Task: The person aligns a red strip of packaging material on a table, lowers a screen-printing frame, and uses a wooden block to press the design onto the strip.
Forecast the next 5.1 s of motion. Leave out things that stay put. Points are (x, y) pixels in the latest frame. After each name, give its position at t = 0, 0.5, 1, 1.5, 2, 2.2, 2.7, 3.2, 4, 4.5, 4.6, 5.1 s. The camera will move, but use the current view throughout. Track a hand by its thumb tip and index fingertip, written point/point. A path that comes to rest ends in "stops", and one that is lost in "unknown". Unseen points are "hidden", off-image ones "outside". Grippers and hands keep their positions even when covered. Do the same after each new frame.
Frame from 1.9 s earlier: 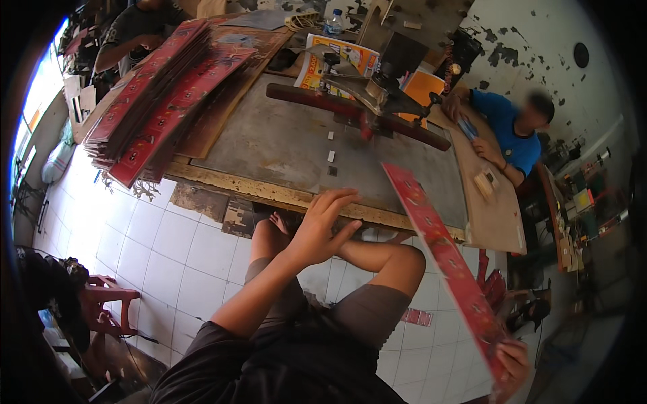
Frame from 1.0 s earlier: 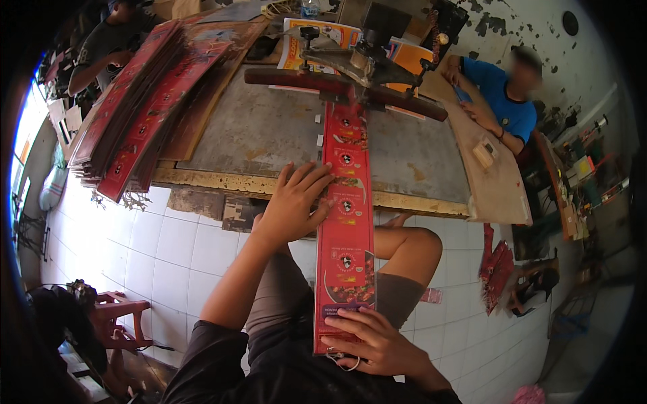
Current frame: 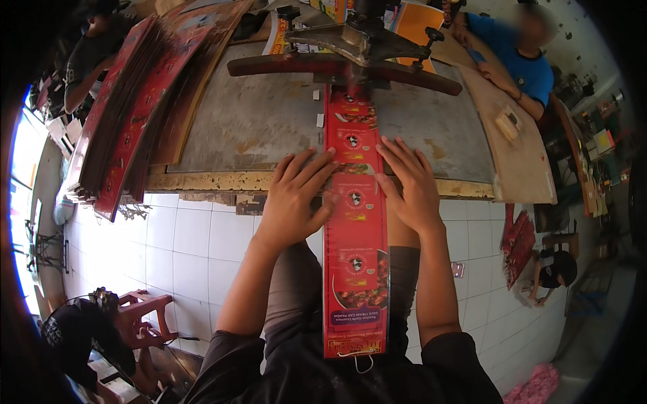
left hand: (330, 196)/(332, 164) (333, 195)/(333, 163) (333, 194)/(335, 162) (333, 196)/(334, 163) (333, 195)/(335, 162) (333, 196)/(335, 162) (329, 196)/(334, 163) (326, 197)/(333, 162) (329, 197)/(335, 163) (329, 197)/(334, 164) (329, 198)/(334, 164) (310, 203)/(330, 169)

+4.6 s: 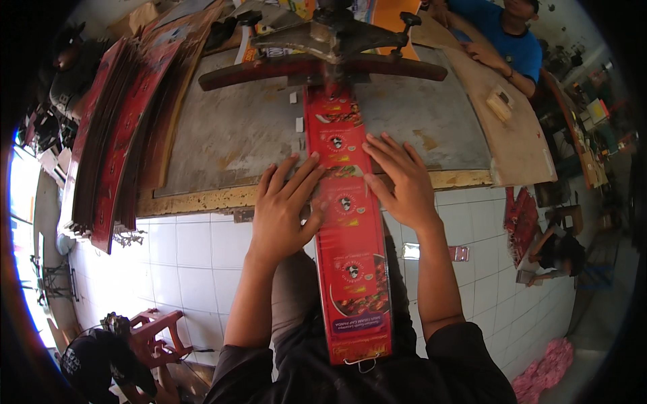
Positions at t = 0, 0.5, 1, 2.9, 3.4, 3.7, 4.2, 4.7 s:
small wooden block: (499, 104) (499, 104) (495, 100) (329, 114) stops
left hand: (317, 204)/(318, 169) (299, 211)/(315, 174) (307, 196)/(313, 176) (316, 194)/(322, 164) (317, 199)/(323, 169) (319, 198)/(323, 170) (316, 197)/(322, 169) (311, 198)/(318, 170)
right hand: (367, 176)/(367, 146) (453, 122)/(461, 106) (486, 111)/(495, 97) (342, 132)/(330, 112) (341, 132)/(331, 113) (341, 130)/(336, 113) (377, 107)/(379, 95) (359, 120)/(358, 100)

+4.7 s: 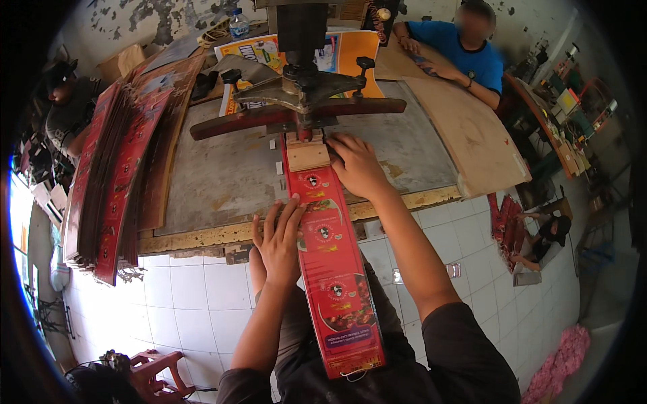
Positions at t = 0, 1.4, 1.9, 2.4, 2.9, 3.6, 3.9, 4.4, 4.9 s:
long red printed packaging strip: (327, 242) (324, 244) (323, 244) (323, 244) (323, 243) (325, 244) (324, 242) (336, 235) (342, 234)

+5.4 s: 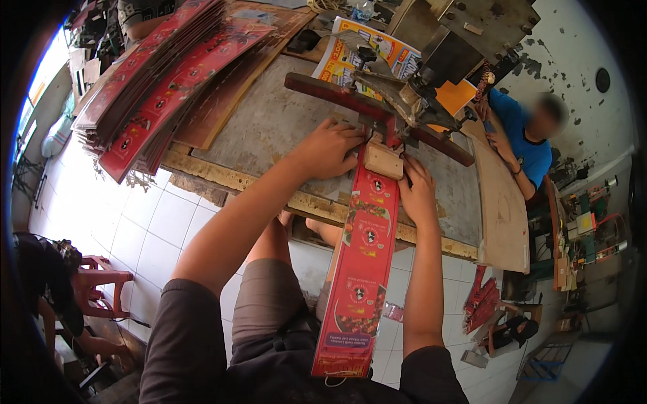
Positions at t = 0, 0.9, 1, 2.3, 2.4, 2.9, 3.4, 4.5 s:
small wooden block: (384, 161) (384, 161) (384, 161) (498, 193) (501, 186) stops
left hand: (350, 159)/(360, 137) (347, 158)/(359, 137) (349, 158)/(362, 137) (275, 209)/(262, 181) (275, 206)/(258, 182) (267, 203)/(258, 186) stops
right hand: (400, 175)/(402, 156) (399, 175)/(400, 156) (399, 176)/(401, 157) (495, 203)/(502, 198) (495, 195)/(503, 190) (493, 197)/(498, 192) (492, 198)/(494, 204) (496, 199)/(497, 203)

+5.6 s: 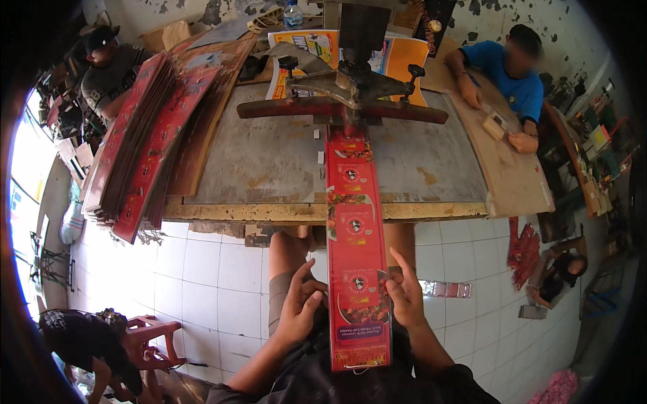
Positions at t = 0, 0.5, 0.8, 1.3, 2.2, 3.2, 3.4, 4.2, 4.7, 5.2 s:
long red printed packaging strip: (357, 235) (357, 226) (354, 208) (355, 216) (355, 215) (356, 213) (356, 213) (356, 213) (351, 215) (339, 218)
left hand: (320, 293)/(309, 261) (333, 287)/(319, 251) (319, 235)/(308, 210) (325, 225)/(328, 195) (328, 224)/(327, 195) (329, 224)/(329, 193) (329, 225)/(329, 193) (317, 230)/(326, 197) (325, 228)/(330, 211) (325, 222)/(323, 207)
right hand: (385, 282)/(392, 251) (383, 267)/(390, 239) (380, 215)/(384, 195) (375, 215)/(377, 192) stops

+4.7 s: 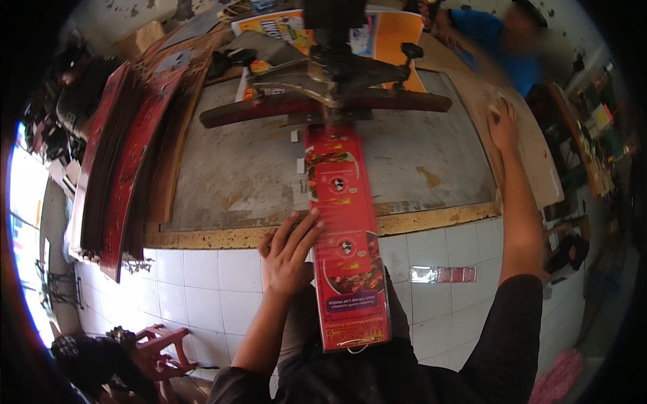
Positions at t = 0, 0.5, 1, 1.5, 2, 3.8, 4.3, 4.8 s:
small wooden block: (495, 109) (495, 105) (476, 144) (341, 195) (333, 155) (338, 149) stops
left hand: (315, 242)/(318, 224) (313, 236)/(310, 220) (317, 237)/(318, 215) (317, 234)/(321, 211) (316, 235)/(324, 212) (293, 162)/(304, 144) stops
right hand: (491, 113)/(500, 97) (492, 112)/(495, 98) (477, 170)/(478, 147) (353, 232)/(339, 209) (339, 176)/(327, 153) (346, 166)/(346, 148) (345, 165)/(344, 148) (379, 141)/(377, 132)

